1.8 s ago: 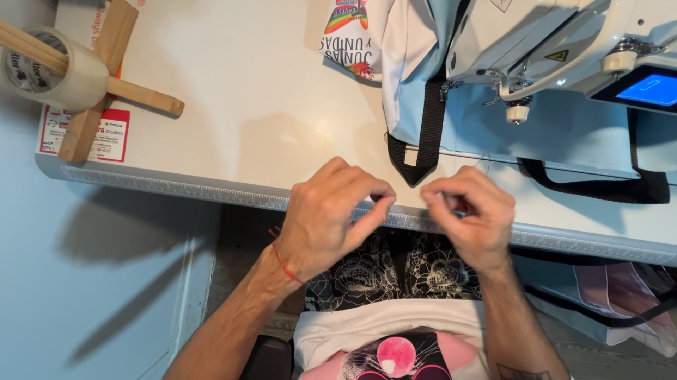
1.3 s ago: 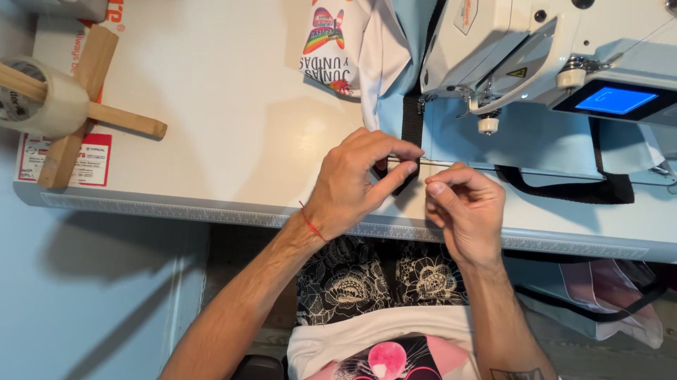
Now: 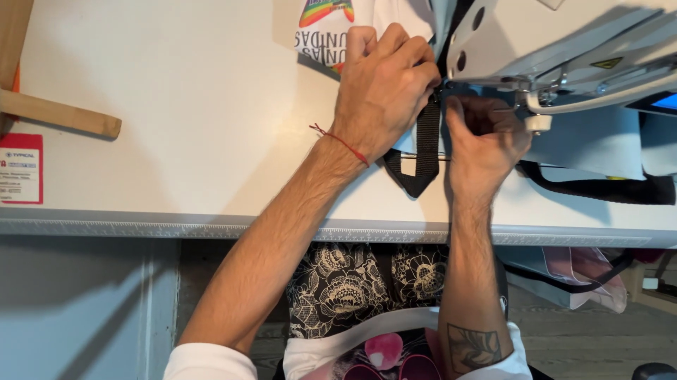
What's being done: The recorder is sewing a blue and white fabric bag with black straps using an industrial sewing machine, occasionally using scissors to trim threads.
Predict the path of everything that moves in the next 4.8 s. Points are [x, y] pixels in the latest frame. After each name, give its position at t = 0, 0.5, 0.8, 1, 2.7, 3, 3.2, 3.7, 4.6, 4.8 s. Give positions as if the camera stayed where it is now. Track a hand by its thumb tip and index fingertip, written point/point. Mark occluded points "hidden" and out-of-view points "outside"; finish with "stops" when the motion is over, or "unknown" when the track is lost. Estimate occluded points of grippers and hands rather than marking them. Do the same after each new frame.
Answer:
left hand: [431, 87]/[433, 79] [430, 86]/[429, 76] [435, 88]/[431, 73] [436, 87]/[431, 74] [422, 171]/[421, 162] [420, 173]/[419, 164] [419, 173]/[418, 164] [438, 215]/[467, 143] [457, 186]/[462, 170] [463, 191]/[473, 168]

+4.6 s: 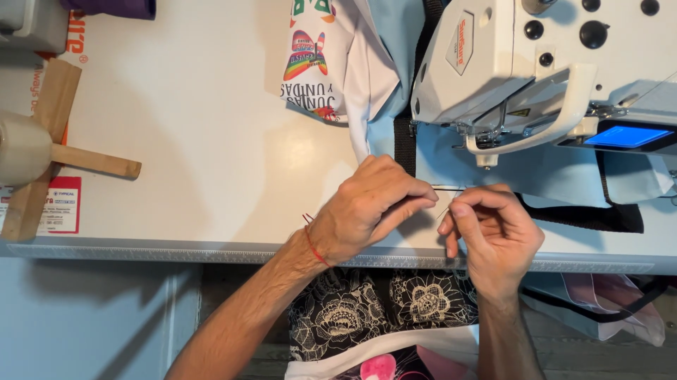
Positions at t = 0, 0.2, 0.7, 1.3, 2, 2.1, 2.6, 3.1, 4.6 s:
left hand: [424, 210]/[427, 195] [429, 215]/[434, 193] [421, 220]/[443, 198] [421, 221]/[424, 201] [402, 140]/[394, 136] [401, 133]/[393, 131] [395, 119]/[384, 130] [385, 121]/[368, 136] [377, 117]/[356, 138]
right hand: [456, 207]/[460, 197] [449, 215]/[454, 198] [449, 209]/[447, 201] [442, 210]/[438, 207] [444, 189]/[445, 185] [446, 189]/[447, 185] [450, 188]/[452, 185] [447, 195]/[447, 198] [446, 201]/[447, 204]

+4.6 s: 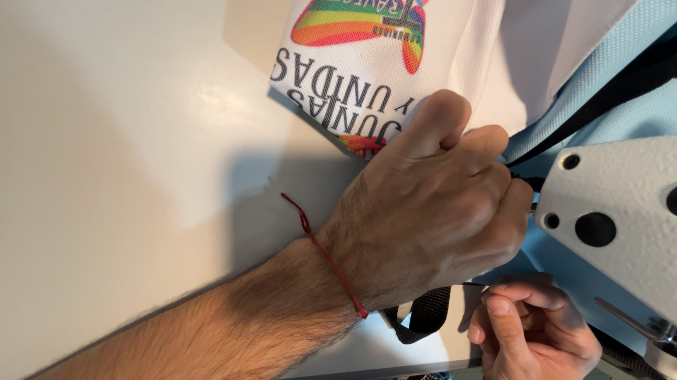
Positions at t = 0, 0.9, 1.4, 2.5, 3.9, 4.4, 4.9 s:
left hand: [505, 193]/[452, 226] [513, 196]/[460, 228] [520, 197]/[467, 223] [556, 228]/[544, 228] [626, 166]/[619, 164] [644, 180]/[643, 168] [593, 283]/[586, 269]
right hand: [496, 292]/[499, 298] [497, 295]/[503, 299] [494, 289]/[502, 281] [530, 225]/[511, 229] [499, 269]/[523, 211] [519, 273]/[560, 228] [496, 258]/[520, 197]

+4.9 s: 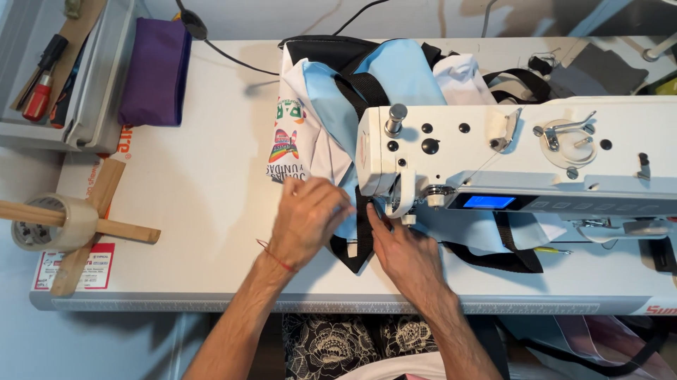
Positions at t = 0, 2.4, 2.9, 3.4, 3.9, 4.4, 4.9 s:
blue and white fabric bag with black straps: [354, 127] [356, 128] [356, 137] [354, 151] [351, 146] stops
left hand: [358, 219]/[348, 212] [355, 221]/[355, 212] [354, 227]/[353, 219] [353, 232]/[362, 218] [362, 238]/[357, 215] [364, 244]/[359, 218] [366, 245]/[360, 218]

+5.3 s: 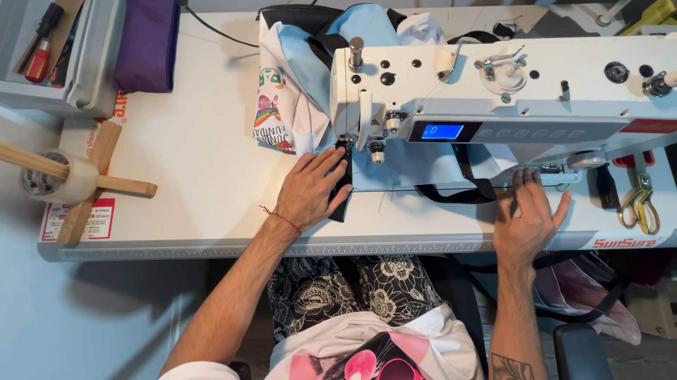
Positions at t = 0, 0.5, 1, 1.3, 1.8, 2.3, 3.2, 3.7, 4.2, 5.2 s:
left hand: [348, 187]/[342, 163] [349, 187]/[341, 164] [351, 191]/[340, 170] [340, 171]/[329, 144] [344, 157]/[333, 142] [340, 154]/[334, 149] [349, 187]/[345, 161] [343, 184]/[340, 158] [345, 181]/[339, 154] [345, 171]/[338, 142]
right hand: [511, 196]/[512, 181] [510, 195]/[513, 179] [505, 197]/[528, 172] [507, 195]/[531, 177] [507, 198]/[529, 180] [505, 202]/[527, 180] [388, 229]/[388, 208] [346, 218]/[351, 184] [347, 219]/[350, 196] [349, 210]/[351, 184]

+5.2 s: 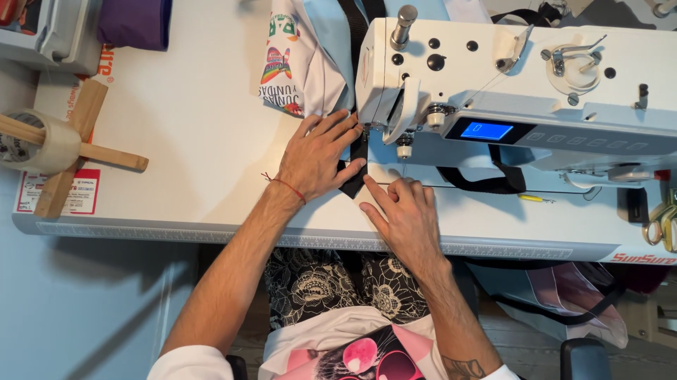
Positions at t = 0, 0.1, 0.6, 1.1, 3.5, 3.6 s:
blue and white fabric bag with black straps: [349, 69] [351, 65] [349, 56] [348, 50] [275, 46] [256, 67]
left hand: [361, 162]/[356, 128] [361, 160]/[355, 127] [361, 152]/[352, 118] [361, 150]/[349, 118] [347, 164]/[321, 116] [343, 164]/[309, 121]
right hand: [362, 207]/[368, 178] [363, 206]/[367, 175] [360, 195]/[368, 164] [441, 195]/[460, 180] outside outside/[673, 203]

